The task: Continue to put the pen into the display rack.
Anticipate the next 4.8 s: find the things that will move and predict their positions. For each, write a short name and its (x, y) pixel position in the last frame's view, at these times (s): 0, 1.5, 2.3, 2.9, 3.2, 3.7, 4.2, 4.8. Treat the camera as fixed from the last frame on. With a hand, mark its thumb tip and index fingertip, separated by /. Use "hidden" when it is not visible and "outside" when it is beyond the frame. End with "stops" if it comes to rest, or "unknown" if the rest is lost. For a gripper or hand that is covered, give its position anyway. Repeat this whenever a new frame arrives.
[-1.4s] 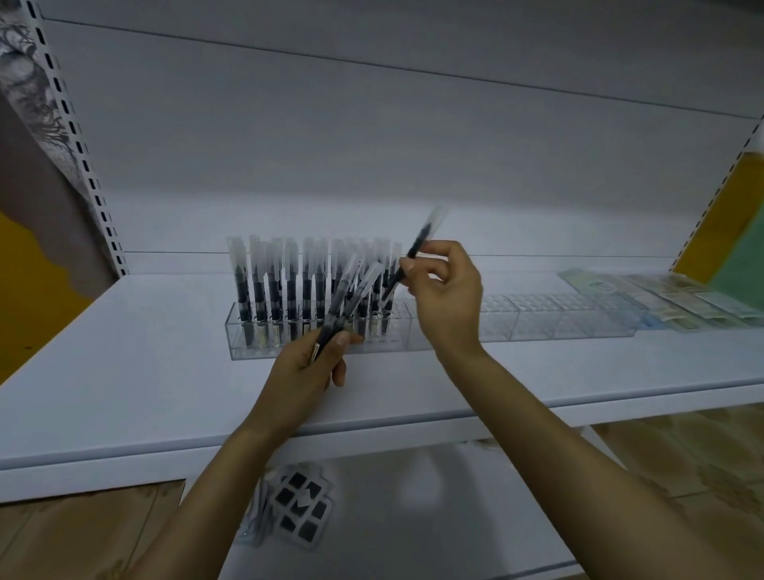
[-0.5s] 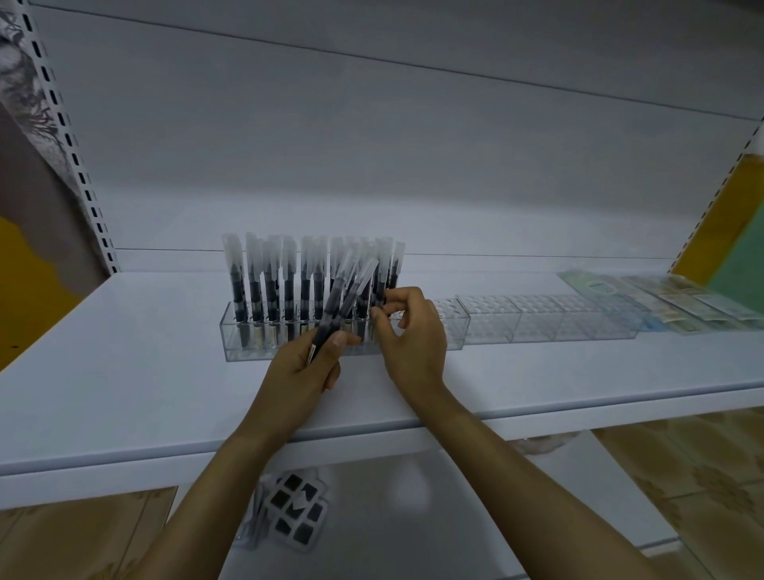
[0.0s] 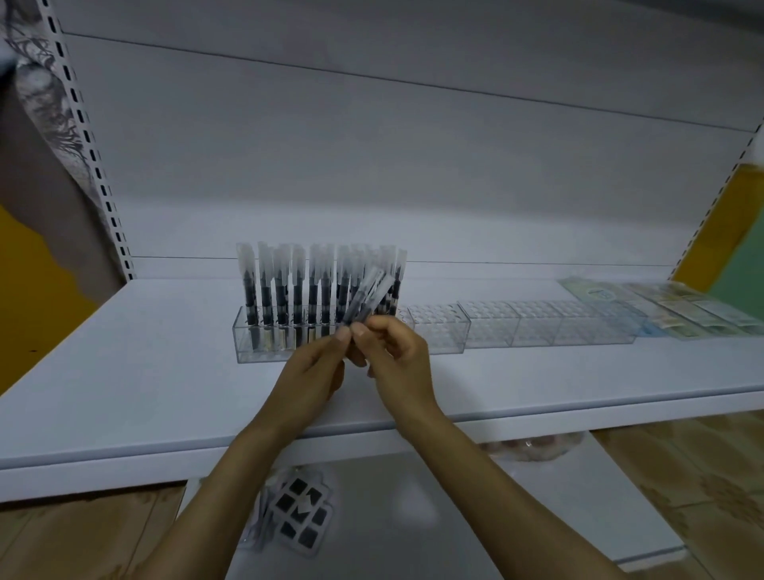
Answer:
black pen with clear cap: (374, 301) (396, 297) (398, 295) hidden hidden hidden hidden hidden
black pen with clear cap: hidden (363, 322) (399, 319) (418, 267) (409, 277) (405, 289) stops
left hand: (343, 325)/(362, 363) (358, 361)/(362, 345) (358, 365)/(379, 333) (270, 366)/(221, 311) (272, 366)/(227, 311) (271, 366)/(226, 311) (268, 361)/(228, 310) (258, 377)/(236, 339)
right hand: (354, 327)/(353, 333) (397, 300)/(402, 298) (394, 320)/(388, 324) (420, 269)/(416, 268) (409, 279)/(411, 282) (403, 295)/(408, 297) (421, 293)/(415, 278) (475, 378)/(462, 368)

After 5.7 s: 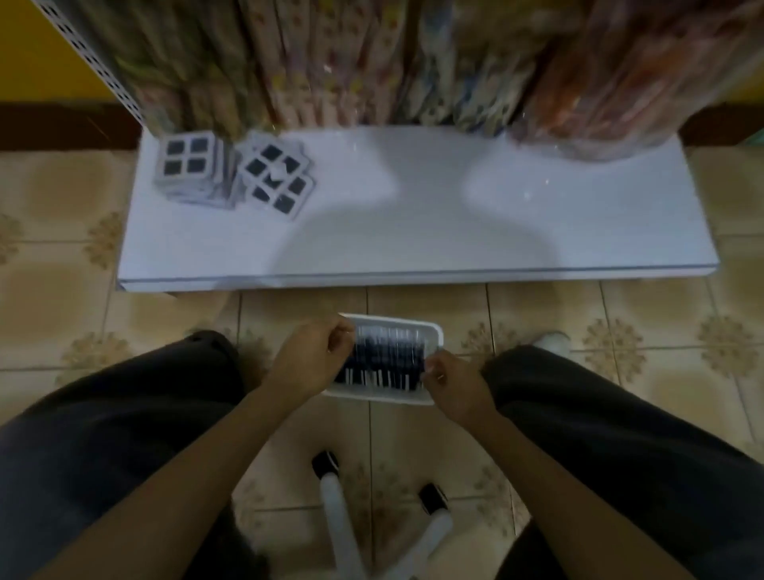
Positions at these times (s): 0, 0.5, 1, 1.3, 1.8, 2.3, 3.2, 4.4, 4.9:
bunch of black pens: hidden hidden hidden hidden (389, 356) (392, 359) (397, 433) hidden hidden
left hand: (349, 333)/(354, 328) (377, 371)/(373, 381) (399, 363)/(382, 374) (395, 365)/(383, 376) (397, 364)/(383, 374) (397, 368)/(392, 378) (422, 457)/(431, 432) unknown
right hand: (424, 370)/(424, 368) (399, 382)/(410, 374) (393, 379)/(393, 377) (391, 380)/(391, 377) (392, 379)/(390, 375) (397, 383)/(393, 383) (405, 377)/(398, 347) unknown

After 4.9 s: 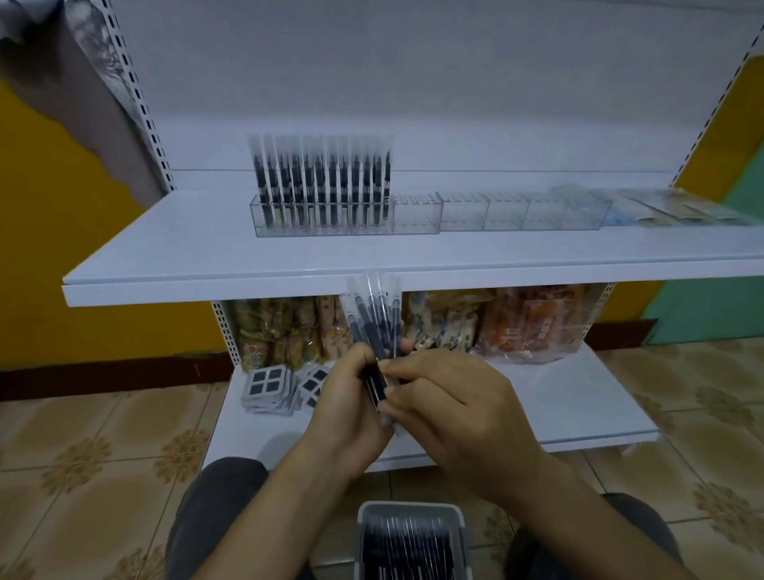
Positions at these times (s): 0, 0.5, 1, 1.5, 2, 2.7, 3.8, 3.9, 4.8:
bunch of black pens: (376, 341) (368, 340) (363, 302) (332, 219) (346, 189) (339, 196) (343, 197) (344, 190) (364, 191)
black pen with clear cap: hidden hidden (404, 289) (400, 210) (445, 174) (395, 171) (385, 180) (387, 179) (387, 167)
left hand: (391, 347)/(417, 349) (385, 323)/(407, 335) (390, 294)/(404, 293) (352, 215)/(362, 225) (364, 201)/(363, 208) (356, 202)/(360, 219) (361, 200)/(364, 214) (363, 190)/(366, 209) (381, 195)/(387, 211)
right hand: (389, 381)/(399, 390) (380, 432)/(389, 414) (404, 285)/(402, 290) (401, 212)/(402, 187) (448, 175)/(451, 154) (400, 169)/(396, 170) (386, 189)/(391, 188) (391, 189)/(392, 191) (409, 166)/(402, 182)

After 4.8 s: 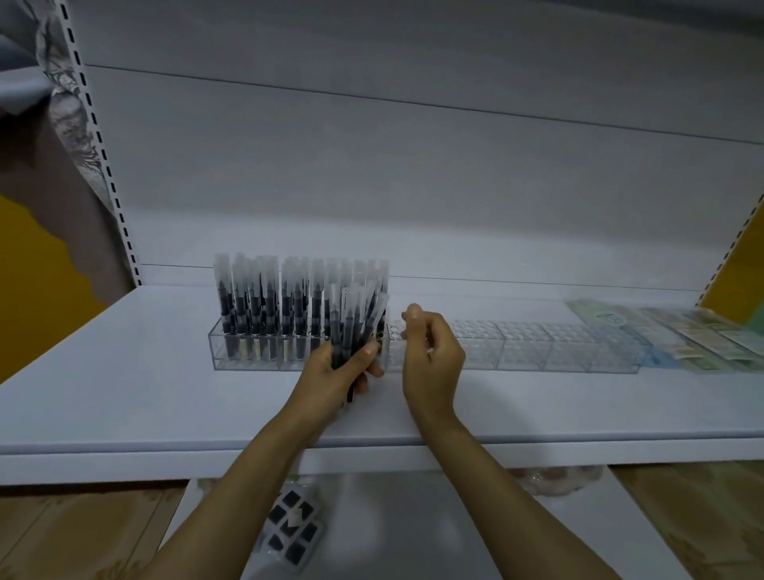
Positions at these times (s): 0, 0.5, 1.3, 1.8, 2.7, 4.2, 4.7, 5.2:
black pen with clear cap: hidden (403, 312) (385, 308) (386, 310) (385, 311) hidden hidden hidden
black pen with clear cap: hidden hidden hidden hidden hidden (449, 280) (398, 295) (394, 305)
left hand: (373, 340)/(379, 358) (374, 348)/(379, 356) (371, 345)/(374, 351) (370, 344)/(374, 346) (376, 346)/(375, 359) (379, 347)/(373, 372) (374, 341)/(369, 368) (372, 340)/(366, 372)
right hand: (410, 307)/(400, 322) (386, 327)/(386, 322) (378, 323)/(384, 312) (384, 323)/(387, 312) (389, 323)/(384, 308) (448, 277)/(456, 268) (394, 301)/(404, 284) (391, 315)/(396, 296)

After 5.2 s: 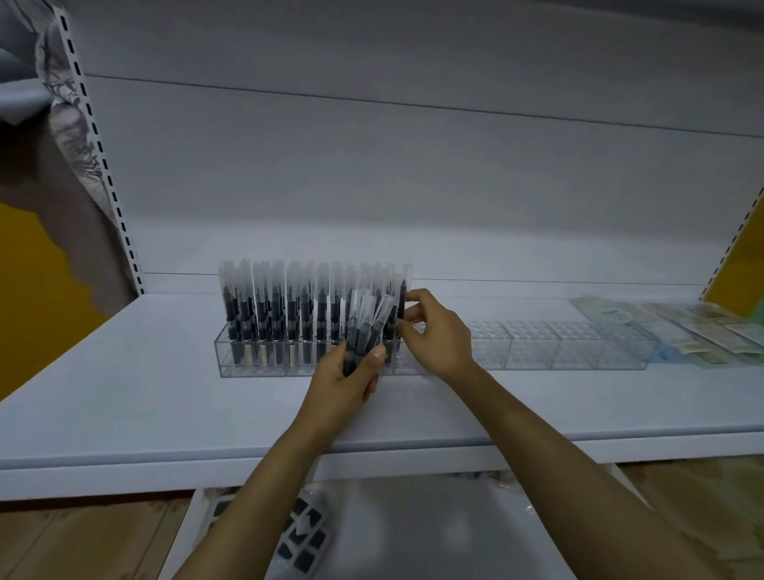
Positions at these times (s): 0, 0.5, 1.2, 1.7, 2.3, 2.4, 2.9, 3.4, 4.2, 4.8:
black pen with clear cap: hidden hidden hidden hidden (412, 333) (421, 330) (436, 295) (404, 308) stops
left hand: (380, 343)/(374, 375) (379, 341)/(373, 375) (379, 342)/(372, 379) (388, 354)/(390, 367) (381, 347)/(394, 346) (379, 348)/(391, 347) (375, 348)/(388, 347) (374, 345)/(388, 347) (376, 345)/(388, 349) (377, 344)/(386, 354)
right hand: (397, 317)/(402, 298) (398, 312)/(405, 309) (404, 312)/(410, 291) (369, 346)/(375, 363) (402, 340)/(393, 328) (414, 331)/(412, 316) (435, 294)/(434, 279) (398, 307)/(409, 309) (403, 317)/(408, 310) (406, 316)/(407, 304)

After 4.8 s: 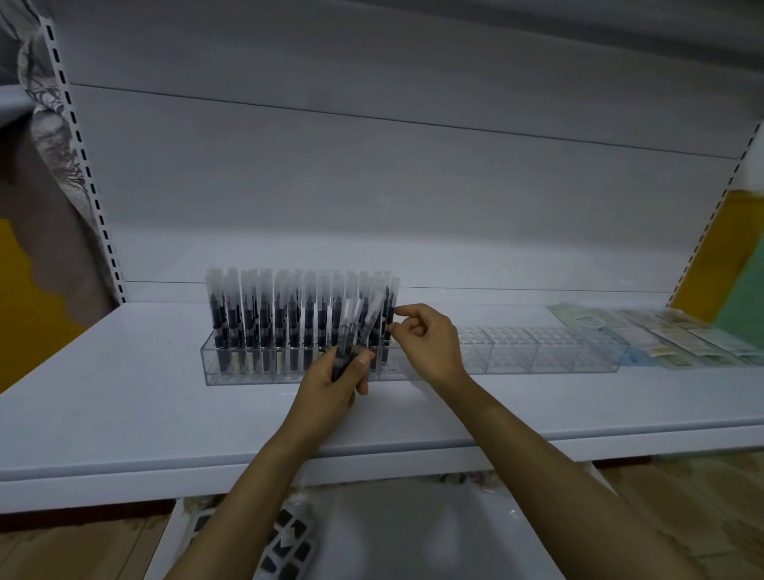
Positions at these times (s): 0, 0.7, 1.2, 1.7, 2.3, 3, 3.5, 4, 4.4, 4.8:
bunch of black pens: (352, 336) (355, 344) (349, 340) (352, 340) (351, 340) (384, 349) (409, 358) hidden hidden hidden
black pen with clear cap: hidden (383, 335) (440, 321) (407, 305) (391, 323) (392, 314) hidden hidden hidden hidden
black pen with white label: hidden hidden hidden hidden hidden hidden hidden (415, 371) (429, 367) (431, 368)
black pen with clear cap: hidden hidden hidden hidden hidden hidden hidden (409, 351) (382, 342) (355, 342)
left hand: (364, 350)/(373, 360) (370, 356)/(371, 381) (361, 352)/(378, 355) (363, 350)/(376, 360) (363, 349)/(376, 362) (366, 346)/(382, 393) (388, 365)/(399, 387) (387, 369)/(394, 393) (374, 364)/(387, 375) (366, 370)/(367, 367)
right hand: (392, 323)/(393, 312) (378, 345)/(381, 351) (444, 310)/(441, 312) (410, 299)/(409, 298) (390, 320)/(399, 324) (390, 352)/(392, 356) (407, 356)/(399, 363) (395, 372)/(391, 369) (420, 356)/(411, 359) (411, 372)/(413, 355)

